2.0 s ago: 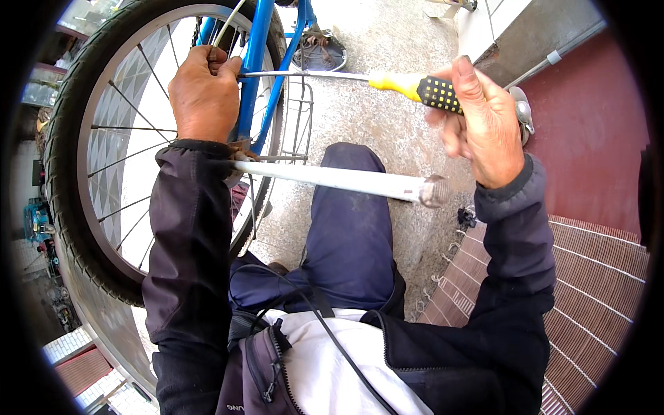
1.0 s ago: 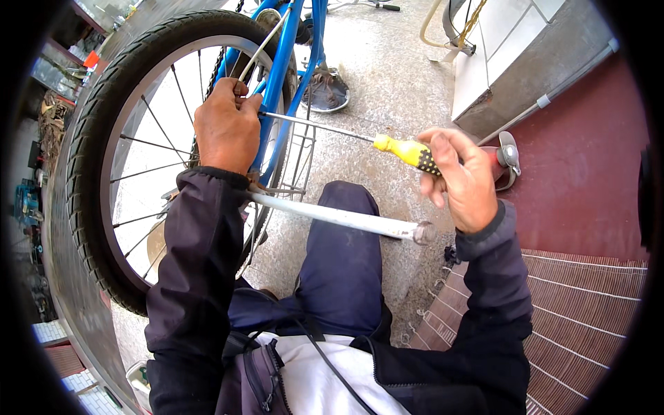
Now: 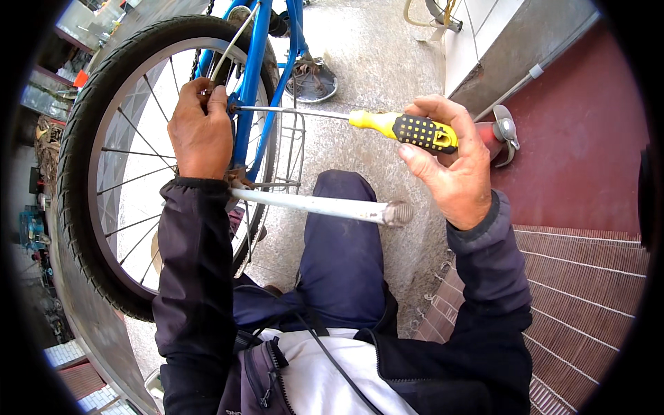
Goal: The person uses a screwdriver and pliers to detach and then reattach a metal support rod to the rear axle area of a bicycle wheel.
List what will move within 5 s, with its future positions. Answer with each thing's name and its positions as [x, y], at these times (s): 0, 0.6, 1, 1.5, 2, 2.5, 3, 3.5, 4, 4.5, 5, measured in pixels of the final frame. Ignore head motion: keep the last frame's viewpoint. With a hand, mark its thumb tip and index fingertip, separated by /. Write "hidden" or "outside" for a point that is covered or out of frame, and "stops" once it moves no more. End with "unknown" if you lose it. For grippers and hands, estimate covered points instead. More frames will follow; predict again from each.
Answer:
yellow and black screwdriver: [359, 119] [357, 124] [358, 130] [360, 131] [362, 127] [362, 125] [355, 135] [356, 133] [358, 130] [357, 134] [409, 134]
left hand: [217, 88]/[209, 83] [218, 87]/[211, 83] [221, 86]/[215, 85] [223, 86]/[218, 87] [223, 89]/[216, 86] [224, 89]/[215, 85] [224, 89]/[215, 85] [224, 89]/[215, 84] [222, 89]/[214, 84] [219, 88]/[213, 84] [218, 144]/[203, 113]
right hand: [404, 149]/[419, 104] [403, 154]/[412, 124] [399, 142]/[400, 132] [411, 128]/[394, 145] [421, 120]/[400, 133] [396, 149]/[404, 118] [400, 167]/[418, 133] [393, 159]/[403, 135] [387, 150]/[394, 127] [390, 161]/[391, 139] [406, 163]/[407, 154]

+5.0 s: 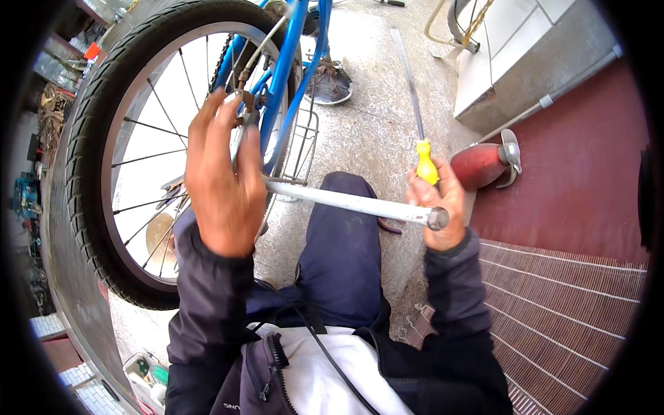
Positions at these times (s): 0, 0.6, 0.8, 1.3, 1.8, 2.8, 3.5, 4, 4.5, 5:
yellow and black screwdriver: [423, 147] [305, 139] [302, 136] [281, 130] [248, 114] [245, 120] [247, 122] [253, 124] [250, 127] [282, 127]
blue bicycle: [275, 91] [274, 84] [272, 82] [221, 98] [206, 80] [235, 82] [227, 83] [235, 74] [232, 82] [223, 79]
left hand: [245, 132]/[235, 100] [203, 294]/[157, 276] [204, 285]/[170, 269] [162, 266]/[132, 253] [111, 210]/[94, 195] [161, 132]/[152, 109] [182, 80]/[174, 63] [196, 81]/[187, 59] [198, 78]/[196, 60] [203, 71]/[194, 68]
right hand: [419, 174]/[419, 166] [290, 156]/[290, 151] [292, 147]/[285, 148] [274, 138]/[262, 142] [233, 119]/[229, 117] [225, 138]/[231, 138] [224, 143]/[231, 144] [230, 142]/[237, 144] [227, 145]/[234, 148] [267, 145]/[281, 144]

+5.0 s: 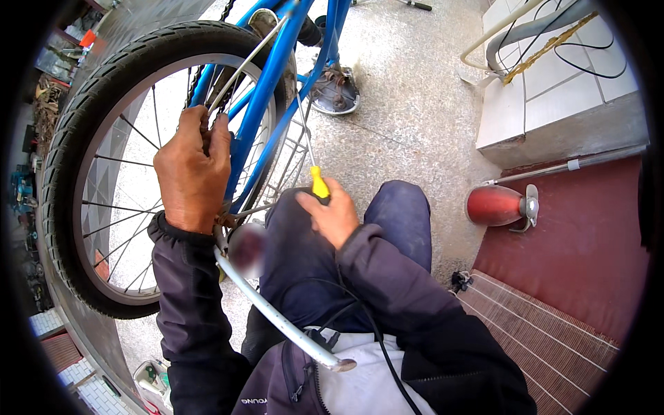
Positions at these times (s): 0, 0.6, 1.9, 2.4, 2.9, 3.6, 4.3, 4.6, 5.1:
yellow and black screwdriver: [315, 172] [370, 201] [374, 190] [379, 184] [384, 163] [377, 203] [363, 219] [356, 237] [365, 218]
blue bicycle: [249, 127] [250, 115] [245, 133] [241, 141] [251, 121] [243, 140] stops
left hand: [224, 123]/[209, 115] [227, 118]/[214, 129] [210, 125]/[206, 125] [211, 128]/[206, 127] [223, 124]/[214, 114] [211, 134]/[209, 112] [209, 146]/[206, 112] stops
right hand: [299, 197]/[312, 189] [369, 236]/[380, 205] [386, 228]/[395, 198] [399, 219]/[404, 192] [420, 198]/[428, 165] [435, 239]/[441, 204] [410, 273]/[431, 229] [382, 302]/[410, 266] [396, 253]/[400, 226]

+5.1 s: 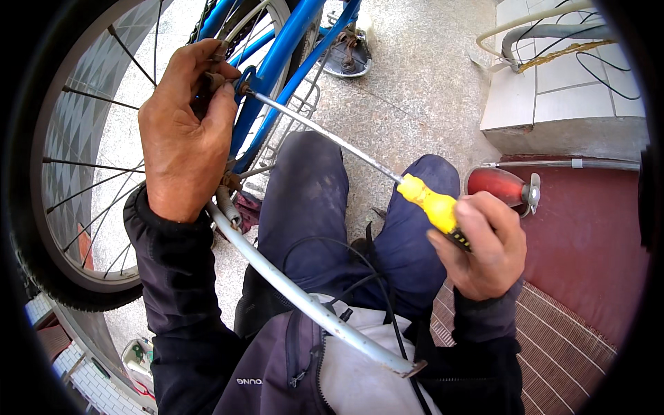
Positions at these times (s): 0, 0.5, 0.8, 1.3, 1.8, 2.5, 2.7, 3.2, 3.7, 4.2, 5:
yellow and black screwdriver: [410, 187] [413, 183] [405, 188] [407, 189] [403, 188] [397, 191] [402, 189] [397, 192] [388, 199] [395, 186] [395, 192]
right hand: [434, 228]/[458, 200] [441, 229]/[446, 183] [437, 229]/[445, 178] [426, 231]/[429, 185] [422, 224]/[434, 186] [415, 224]/[431, 187] [416, 227]/[427, 186] [412, 222]/[429, 188] [405, 235]/[412, 194] [426, 217]/[410, 199] [409, 223]/[424, 188]

